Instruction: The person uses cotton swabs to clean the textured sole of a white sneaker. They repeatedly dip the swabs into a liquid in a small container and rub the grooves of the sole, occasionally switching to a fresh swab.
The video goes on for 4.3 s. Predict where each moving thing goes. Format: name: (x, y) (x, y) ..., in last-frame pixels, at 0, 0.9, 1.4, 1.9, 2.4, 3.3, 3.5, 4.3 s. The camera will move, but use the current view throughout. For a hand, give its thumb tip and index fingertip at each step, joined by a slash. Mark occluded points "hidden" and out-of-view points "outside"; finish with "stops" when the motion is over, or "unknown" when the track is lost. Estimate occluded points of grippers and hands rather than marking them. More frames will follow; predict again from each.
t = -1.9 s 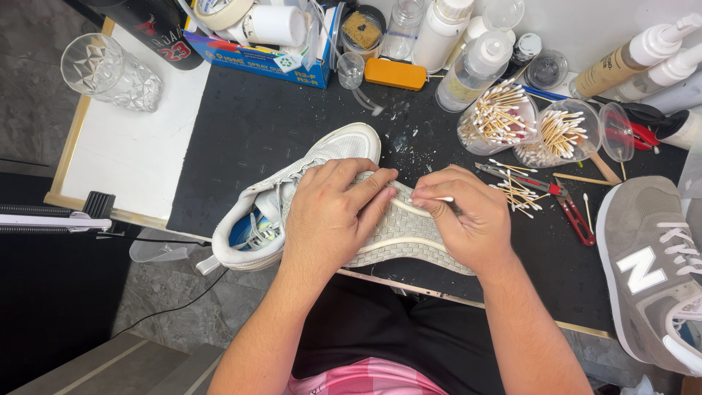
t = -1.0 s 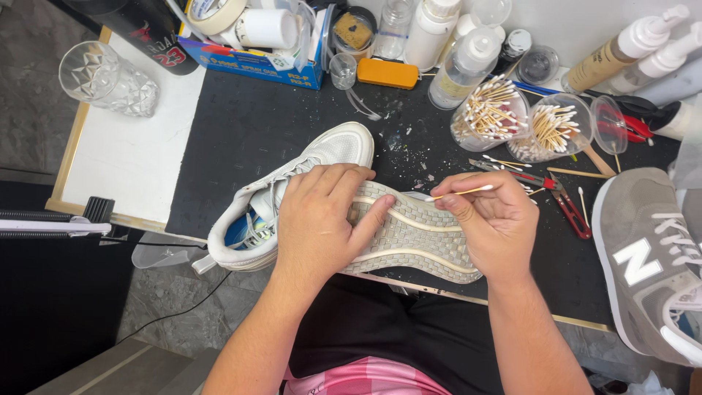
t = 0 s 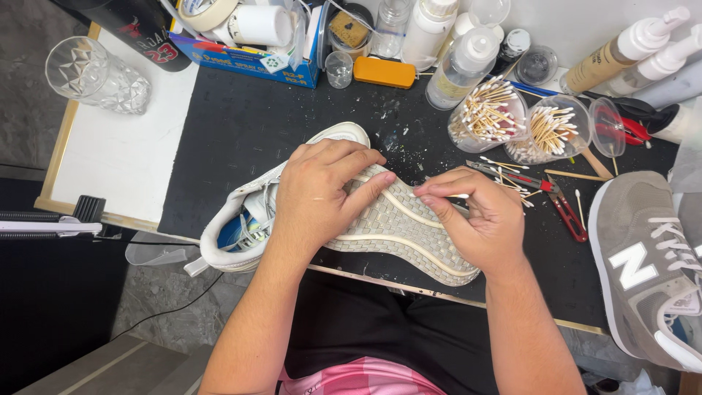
wooden cotton swab: (444, 195) (448, 196) (444, 199) (443, 200) (442, 198) (449, 196) (443, 199) (462, 193)
right hand: (426, 199)/(433, 195) (426, 196)/(442, 200) (425, 196)/(441, 203) (425, 193)/(440, 202) (425, 196)/(443, 204) (428, 196)/(445, 198) (423, 196)/(438, 200) (442, 193)/(458, 192)

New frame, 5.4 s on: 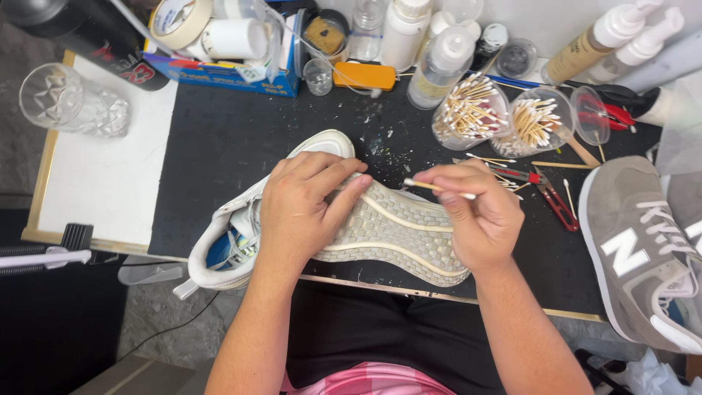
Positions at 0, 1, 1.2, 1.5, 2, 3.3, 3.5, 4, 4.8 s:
white sneaker with grey textured sole: (377, 230) (388, 227) (387, 227) (386, 227) (386, 234) (380, 213) (381, 212) (396, 209) (389, 205)
wooden cotton swab: hidden hidden (479, 113) (503, 129) (494, 195) (470, 183) (465, 197) (493, 197) (478, 188)
left hand: (367, 182)/(359, 169) (373, 182)/(366, 167) (371, 182)/(366, 166) (370, 182)/(364, 167) (369, 187)/(364, 171) (366, 159)/(360, 149) (409, 114)/(407, 70) (462, 42)/(461, 13) (464, 42)/(463, 16)
right hand: (435, 191)/(437, 185) (472, 128)/(483, 121) (474, 122)/(476, 115) (496, 141)/(503, 130) (495, 198)/(500, 194) (471, 182)/(470, 182) (462, 196)/(459, 195) (476, 196)/(474, 194) (490, 189)/(478, 200)

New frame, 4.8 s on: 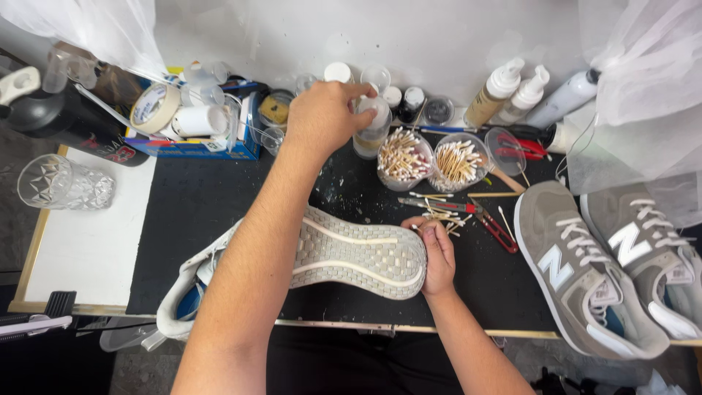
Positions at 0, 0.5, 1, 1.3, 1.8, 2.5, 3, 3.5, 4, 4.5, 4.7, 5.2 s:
wooden cotton swab: (419, 229) (418, 231) (418, 231) (418, 230) (421, 229) (437, 224) (434, 242) (430, 241) stops
left hand: (375, 115)/(372, 96) (374, 115)/(369, 97) (378, 114)/(370, 96) (380, 114)/(374, 97) (377, 115)/(369, 99) (376, 113)/(370, 94) (378, 114)/(371, 98) (376, 116)/(370, 99) (374, 115)/(368, 98) (374, 118)/(367, 99) (374, 116)/(367, 95) (335, 190)/(328, 179)
right hand: (429, 229)/(420, 240) (429, 228)/(421, 242) (429, 228)/(421, 242) (430, 228)/(421, 241) (430, 231)/(422, 239) (445, 231)/(436, 233) (442, 243)/(432, 246) (438, 242)/(429, 245) stops

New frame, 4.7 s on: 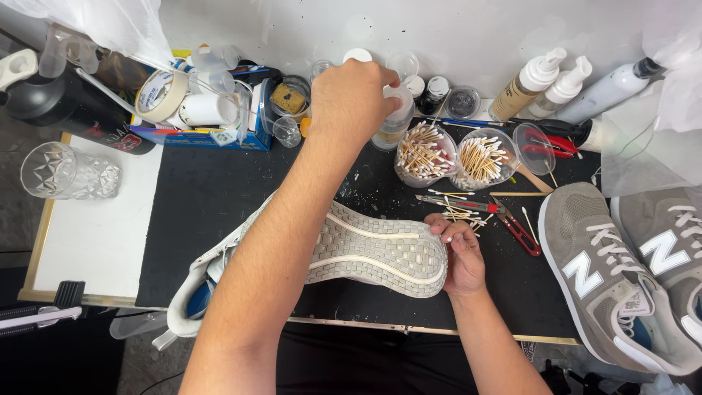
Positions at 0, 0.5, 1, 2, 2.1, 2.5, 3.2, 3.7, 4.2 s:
white sneaker with grey textured sole: (360, 248) (362, 250) (356, 247) (356, 247) (356, 247) (358, 251) (375, 268) (376, 274) (378, 275)
wooden cotton swab: (449, 237) (451, 237) (434, 127) (414, 172) (426, 168) (423, 101) (397, 229) (382, 248) (381, 252)
left hand: (399, 105)/(393, 82) (352, 183)/(344, 169) (350, 184)/(342, 176) (333, 147)/(325, 155) (326, 197)/(320, 179) (323, 310)/(283, 211) (344, 328)/(294, 229) (310, 239)/(318, 236) (315, 231)/(318, 250)
right hand: (456, 240)/(448, 243) (460, 239)/(450, 241) (429, 127)/(436, 131) (412, 171)/(420, 177) (420, 160)/(428, 166) (417, 96)/(427, 102) (393, 233)/(398, 225) (376, 253)/(383, 249) (371, 254)/(379, 254)

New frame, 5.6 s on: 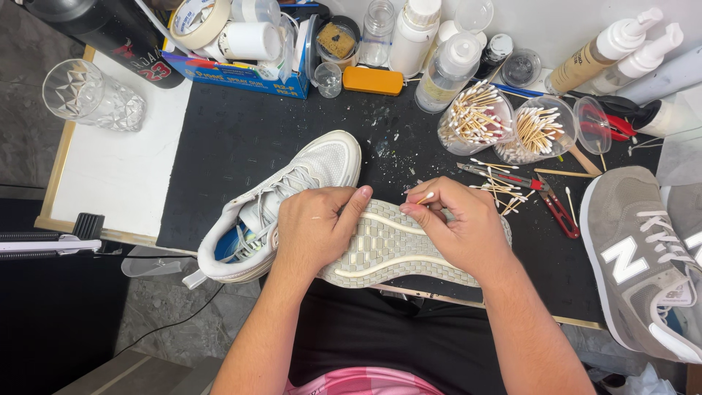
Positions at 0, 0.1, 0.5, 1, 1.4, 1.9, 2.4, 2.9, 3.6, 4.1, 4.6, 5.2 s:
wooden cotton swab: (420, 201) (423, 197) (425, 202) (420, 207) (420, 209) (424, 206) (504, 45) (424, 183) (412, 205) (411, 204) (411, 207) (408, 197)
left hand: (368, 188)/(362, 204) (367, 188)/(362, 205) (368, 188)/(363, 206) (367, 187)/(361, 211) (367, 187)/(360, 212) (366, 186)/(361, 207) (365, 188)/(360, 210) (364, 186)/(360, 211) stops
right hand: (407, 208)/(417, 203) (408, 207)/(415, 201) (411, 210)/(414, 207) (409, 213)/(408, 209) (408, 216)/(407, 212) (412, 204)/(413, 202) (492, 40)/(501, 46) (413, 194)/(418, 186) (399, 215)/(406, 209) (402, 213)/(404, 206) (399, 214)/(403, 208) (400, 210)/(402, 202)

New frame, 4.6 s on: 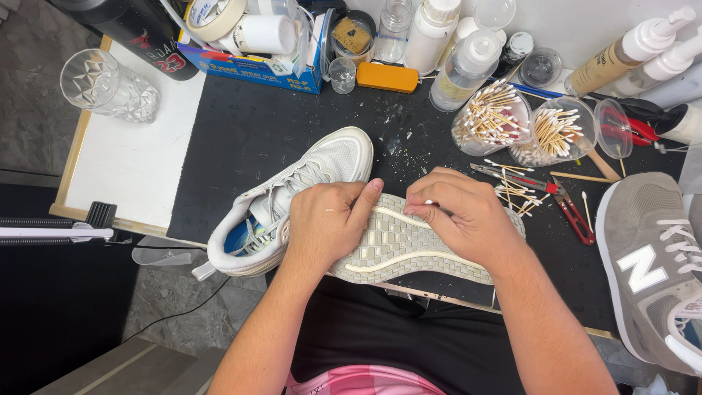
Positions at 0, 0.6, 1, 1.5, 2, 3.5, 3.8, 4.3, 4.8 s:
wooden cotton swab: (423, 204) (421, 194) (417, 200) (423, 198) (423, 202) (527, 56) (444, 206) (430, 223) (438, 206)
right hand: (411, 211)/(415, 205) (412, 207)/(414, 199) (411, 208)/(413, 204) (409, 206)/(416, 202) (411, 208)/(414, 204) (504, 60)/(513, 58) (430, 209)/(438, 205) (417, 220)/(426, 220) (423, 209)/(429, 206)

